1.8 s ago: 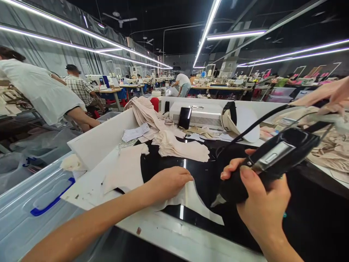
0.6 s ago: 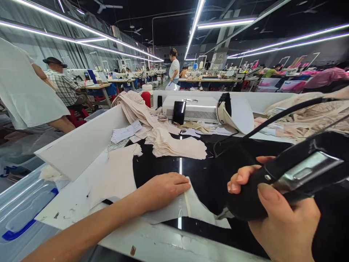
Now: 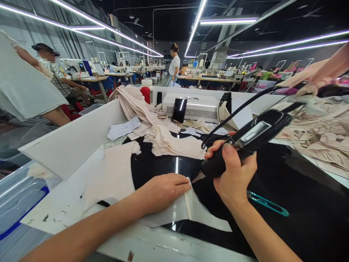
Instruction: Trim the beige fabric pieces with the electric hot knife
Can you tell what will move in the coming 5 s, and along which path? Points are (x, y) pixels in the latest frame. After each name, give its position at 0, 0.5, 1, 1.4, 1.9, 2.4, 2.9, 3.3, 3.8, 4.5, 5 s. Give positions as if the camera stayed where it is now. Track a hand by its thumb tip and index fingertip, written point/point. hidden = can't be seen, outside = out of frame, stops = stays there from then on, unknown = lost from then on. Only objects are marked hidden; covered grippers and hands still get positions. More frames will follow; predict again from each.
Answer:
black electric hot knife: (246, 143) (246, 144) (252, 148) (261, 150) (257, 151) (252, 154) (258, 157) (271, 160) (302, 186) (296, 177) (270, 168)
beige fabric piece with seam: (185, 207) (185, 207) (185, 206) (185, 208) (185, 209) (184, 210) (184, 209) (182, 208) (174, 195) stops
left hand: (180, 189)/(191, 188) (182, 190)/(191, 188) (180, 189)/(191, 189) (177, 189)/(189, 193) (185, 201)/(192, 203) (183, 201)/(193, 204) (179, 200)/(191, 205) (178, 198)/(189, 201) (192, 217)/(196, 219) (196, 225)/(198, 220) (197, 225)/(199, 220)
right hand: (222, 140)/(228, 140) (218, 141)/(225, 141) (223, 147)/(230, 142) (234, 149)/(240, 148) (232, 154)/(238, 150) (228, 156)/(233, 152) (238, 163)/(242, 153) (248, 165)/(252, 155) (276, 194)/(277, 175) (277, 188)/(277, 170) (251, 174)/(256, 164)

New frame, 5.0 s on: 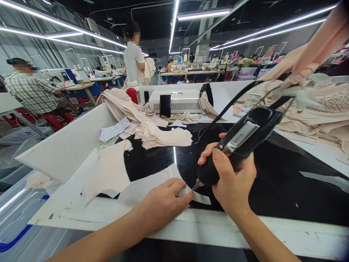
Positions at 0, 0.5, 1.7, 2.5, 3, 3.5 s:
black electric hot knife: (241, 143) (236, 139) (246, 120) stops
beige fabric piece with seam: (166, 180) (165, 181) (168, 183) (167, 133) (168, 138) (168, 138)
left hand: (188, 201)/(190, 198) (189, 203)/(193, 196) (183, 158)/(185, 157) (159, 117)/(156, 114) (158, 129)/(154, 127) (125, 141)/(121, 139)
right hand: (212, 145)/(221, 139) (205, 142)/(215, 135) (183, 185)/(179, 182) (176, 122)/(179, 122) (180, 131)/(179, 130) (168, 147)/(166, 144)

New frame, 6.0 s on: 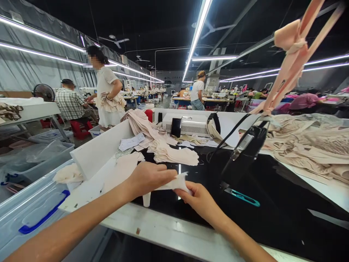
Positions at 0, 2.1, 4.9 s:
beige fabric piece with seam: (170, 184) (187, 196) (185, 192)
left hand: (171, 176)/(174, 179) (191, 217)/(193, 208) (200, 210)/(196, 209)

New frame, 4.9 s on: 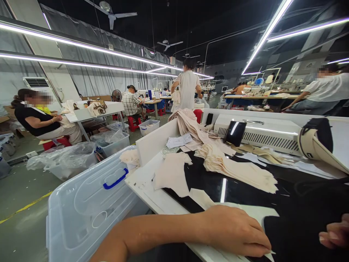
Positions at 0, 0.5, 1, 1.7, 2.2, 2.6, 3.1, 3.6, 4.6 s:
beige fabric piece with seam: (243, 217) (244, 218) (227, 210) (230, 209) (232, 210) (231, 209) stops
left hand: (271, 257)/(263, 250) (272, 257)/(262, 248) (261, 246)/(256, 246) (256, 244)/(253, 247) (255, 249)/(256, 245) (256, 259)/(257, 244) (253, 257)/(253, 243) (255, 257)/(252, 242) (253, 258)/(257, 247)

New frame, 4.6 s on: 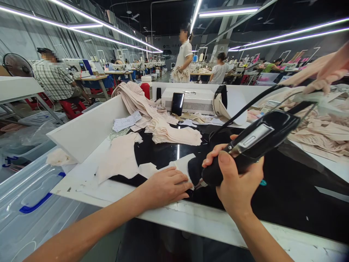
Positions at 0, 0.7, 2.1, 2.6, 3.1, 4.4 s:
black electric hot knife: (251, 145) (250, 144) (246, 148) (254, 146) (262, 144) (255, 130)
beige fabric piece with seam: (174, 169) (174, 169) (179, 173) (184, 183) (179, 186) (174, 188)
left hand: (189, 196)/(191, 187) (188, 195)/(190, 188) (187, 192)/(188, 185) (188, 200)/(187, 193) (187, 184)/(187, 182) (197, 183)/(198, 178)

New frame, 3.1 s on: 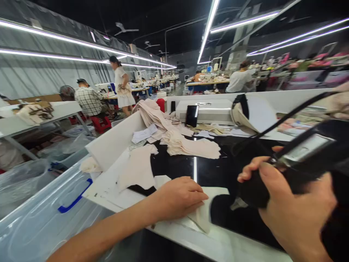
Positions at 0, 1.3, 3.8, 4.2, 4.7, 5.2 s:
black electric hot knife: (297, 162) (286, 145) (294, 157) (310, 155) (306, 158) (302, 153)
left hand: (207, 203)/(207, 200) (220, 203)/(221, 197) (212, 200)/(212, 203) (209, 201)/(213, 202) (204, 199)/(215, 203) (202, 198)/(216, 203)
right hand: (251, 158)/(275, 153) (247, 144)/(266, 150) (254, 155)/(283, 154) (258, 153)/(279, 152) (257, 154)/(278, 161) (252, 151)/(272, 157)

